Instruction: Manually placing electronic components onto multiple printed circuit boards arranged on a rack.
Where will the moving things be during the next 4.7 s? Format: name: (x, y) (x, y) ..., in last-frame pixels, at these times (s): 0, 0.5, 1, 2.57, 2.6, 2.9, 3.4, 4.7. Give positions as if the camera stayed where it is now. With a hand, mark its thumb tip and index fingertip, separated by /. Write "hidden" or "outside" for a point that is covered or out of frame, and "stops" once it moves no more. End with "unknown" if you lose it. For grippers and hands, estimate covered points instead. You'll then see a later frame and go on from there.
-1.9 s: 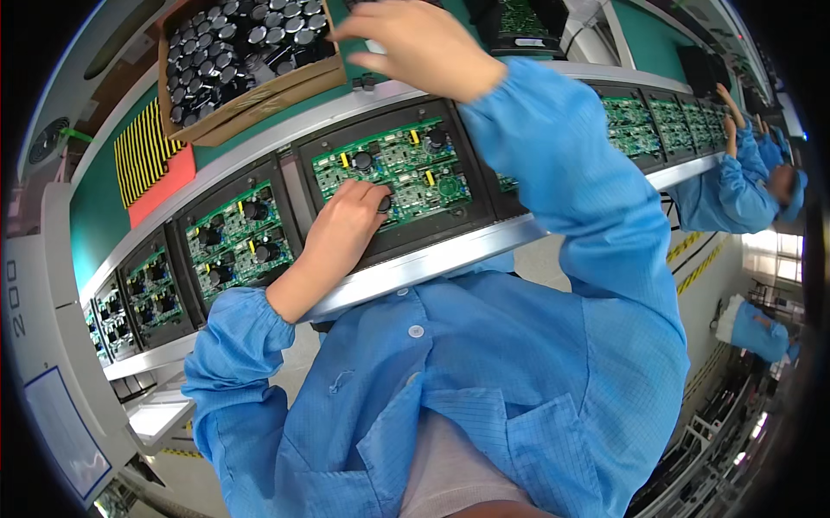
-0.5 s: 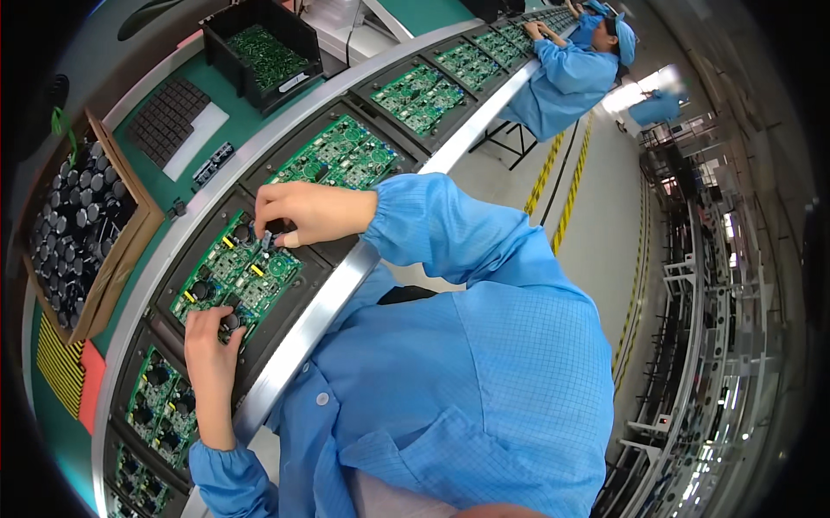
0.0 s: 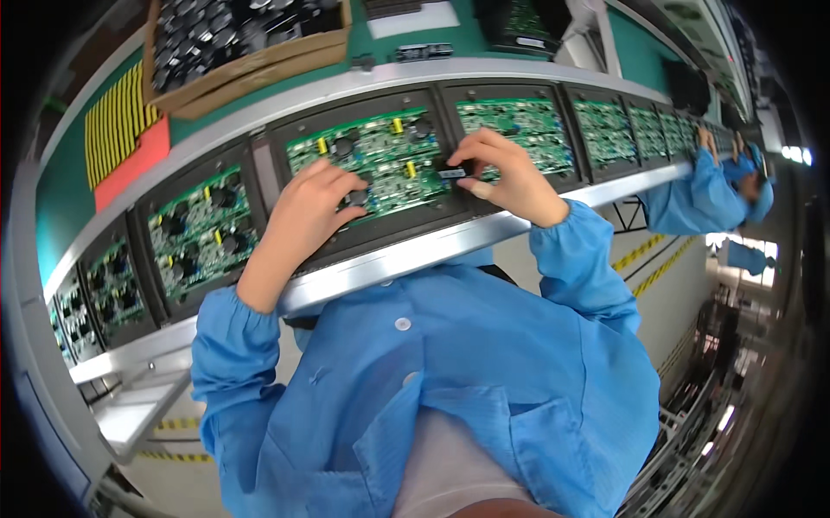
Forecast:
black cylindrical capacitor: (357, 197) (355, 198) (349, 195) (339, 204) stops
black cylindrical capacitor: (453, 172) (431, 177) (431, 174) (411, 184) stops
left hand: (354, 213)/(355, 186) (353, 212)/(358, 188) (349, 205)/(351, 178) (507, 17)/(509, 16) (505, 12)/(505, 10) (498, 15)/(494, 18) (521, 17)/(515, 18) (509, 102)/(504, 97)
right hand: (467, 185)/(454, 164) (437, 189)/(435, 166) (421, 193)/(424, 169) (506, 10)/(505, 10) (505, 10)/(504, 11) outside (589, 101)/(585, 94) (549, 153)/(552, 141)

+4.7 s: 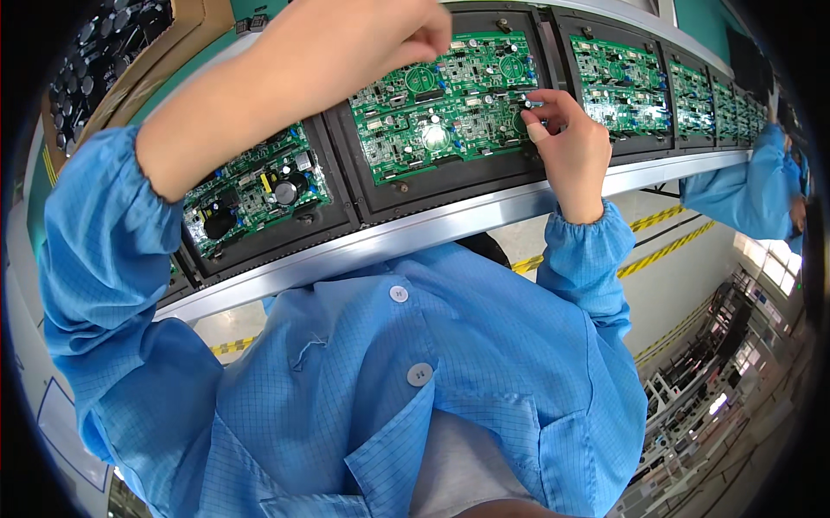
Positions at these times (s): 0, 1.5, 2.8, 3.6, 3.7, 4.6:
left hand: (415, 56)/(412, 46) (392, 137)/(415, 129) (408, 143)/(415, 139) (543, 144)/(572, 103) (544, 143)/(572, 103) (546, 176)/(591, 149)
right hand: (526, 116)/(533, 98) (524, 117)/(530, 112) (520, 113)/(530, 110) (536, 93)/(502, 98) (538, 90)/(516, 103) (557, 154)/(527, 139)

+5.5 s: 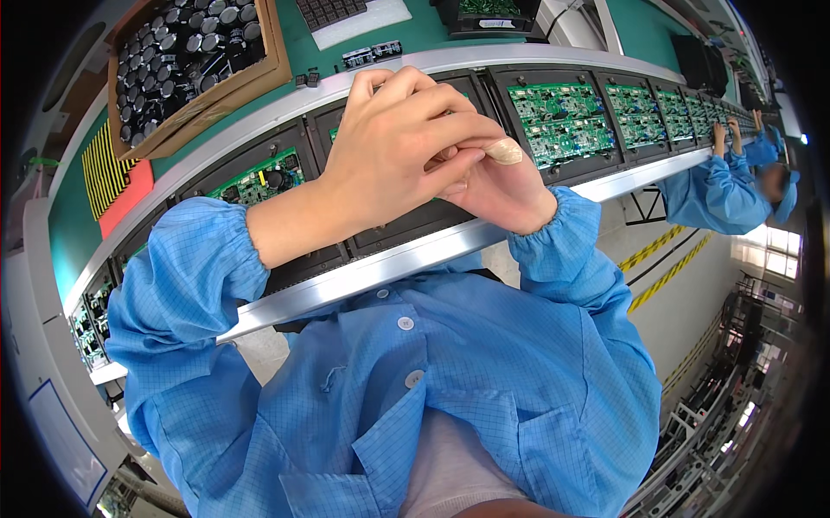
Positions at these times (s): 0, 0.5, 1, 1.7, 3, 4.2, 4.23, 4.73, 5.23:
small black rectangular component: hidden hidden hidden (385, 82) (397, 150) hidden hidden hidden hidden
small black rectangular component: hidden hidden hidden (473, 86) (486, 148) hidden hidden hidden hidden
left hand: (477, 155)/(493, 134) (474, 148)/(475, 133) (347, 18)/outside (382, 89)/(384, 74) (397, 162)/(407, 143) (378, 196)/(383, 190) (351, 201)/(353, 195) (130, 182)/(122, 172) (135, 181)/(130, 171)
right hand: (456, 128)/(445, 130) (484, 123)/(439, 124) (368, 12)/outside (476, 91)/(466, 74) (496, 154)/(486, 137) (275, 134)/(258, 128) (259, 141)/(242, 136) (139, 182)/(133, 169) (137, 185)/(130, 172)

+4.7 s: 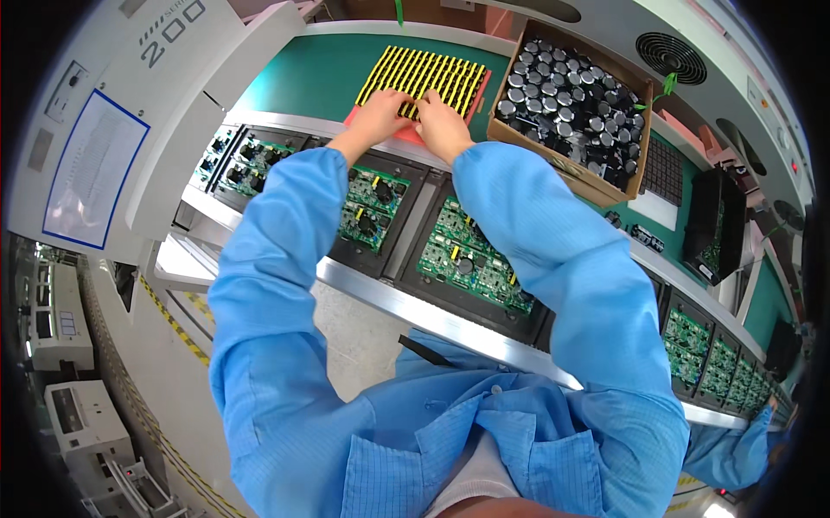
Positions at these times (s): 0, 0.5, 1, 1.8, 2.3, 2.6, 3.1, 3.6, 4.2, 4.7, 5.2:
black cylindrical capacitor: hidden hidden hidden hidden hidden hidden hidden hidden hidden (535, 115) (553, 249)
black cylindrical capacitor: hidden hidden hidden hidden hidden hidden hidden hidden hidden (619, 227) (604, 282)
yellow and black component: hidden hidden (650, 256) (622, 293) (580, 264) stops
yellow and black component: hidden hidden (660, 262) (629, 298) (621, 324) (614, 326) (570, 300) stops
yellow and black component: hidden hidden (389, 88) (577, 266) (574, 270) (530, 242) stops
yellow and black component: hidden hidden (377, 88) (565, 260) (567, 266) (568, 270) (558, 305) (557, 304) (535, 290) (515, 278) (515, 278)
left hand: (406, 118)/(407, 103) (408, 121)/(412, 110) (397, 100)/(400, 86) (577, 273)/(589, 266) (575, 274)/(581, 267) (583, 290)/(588, 279) (563, 310)/(576, 308) (560, 307)/(574, 305) (525, 126)/(531, 100) (529, 122)/(529, 108) (539, 260)/(557, 246)
right hand: (419, 128)/(422, 114) (421, 131)/(425, 115) (648, 268)/(655, 250) (625, 299)/(630, 285) (620, 335)/(627, 314) (614, 335)/(621, 322) (649, 318)/(653, 307) (674, 258)/(682, 248) (566, 131)/(566, 126) (604, 241)/(606, 214) (598, 292)/(604, 274)

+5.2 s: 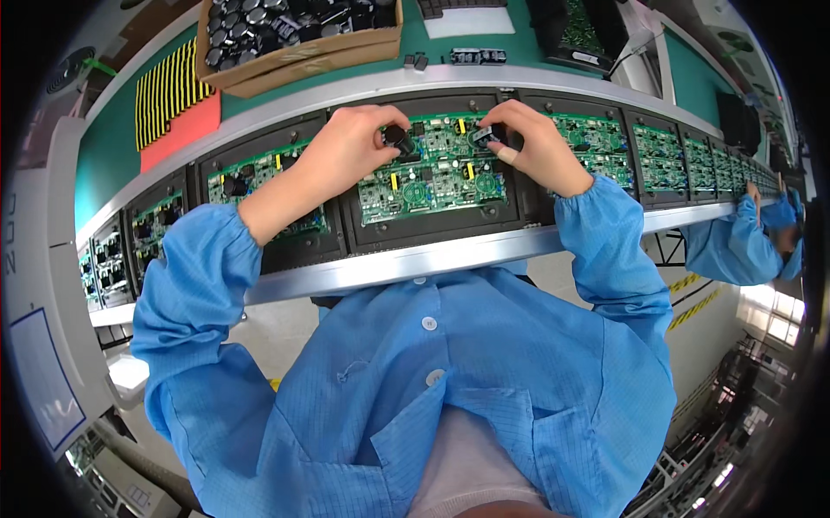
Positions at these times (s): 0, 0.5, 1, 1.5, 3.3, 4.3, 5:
black cylindrical capacitor: hidden hidden hidden (342, 20) hidden hidden (388, 202)
black cylindrical capacitor: hidden hidden hidden outside (487, 181) stops
left hand: (396, 153)/(407, 126) (403, 152)/(417, 128) (345, 42)/(348, 13) (353, 42)/(358, 16) (396, 197)/(425, 186) (592, 30)/(590, 28) (613, 25)/(611, 22)
right hand: (492, 147)/(486, 125) (483, 145)/(474, 122) (431, 14)/outside outside (609, 16)/(606, 8) (648, 121)/(643, 113) (612, 173)/(616, 167)

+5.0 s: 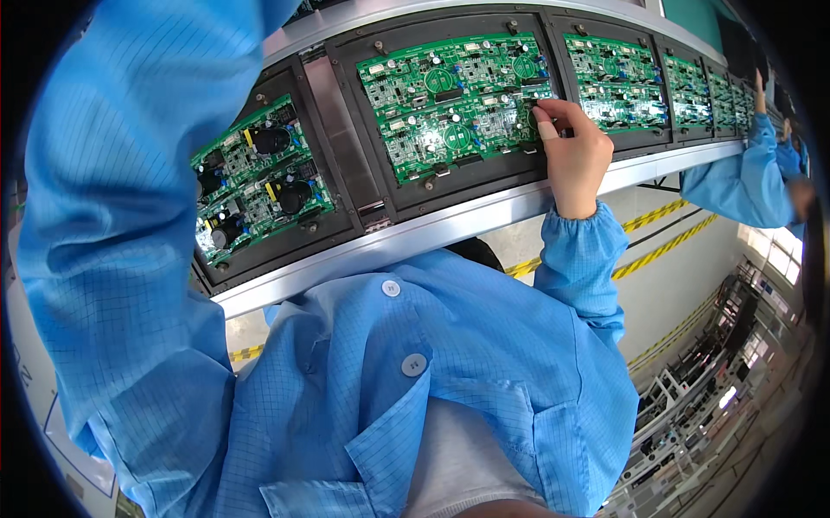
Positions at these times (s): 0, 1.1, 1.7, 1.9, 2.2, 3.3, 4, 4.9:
small black rectangular component: hidden hidden hidden hidden hidden hidden (540, 43) (548, 97)
left hand: outside (413, 133)/(433, 127) (426, 139)/(421, 136) (419, 139)/(420, 137) (371, 89)/(379, 85) (424, 46)/(433, 27) (436, 61)/(448, 46) (447, 110)/(456, 111)
right hand: (537, 112)/(542, 102) (532, 108)/(538, 106) (535, 115)/(540, 109) (533, 110)/(540, 105) (537, 113)/(546, 105) outside (543, 51)/(537, 33) (556, 108)/(550, 88)

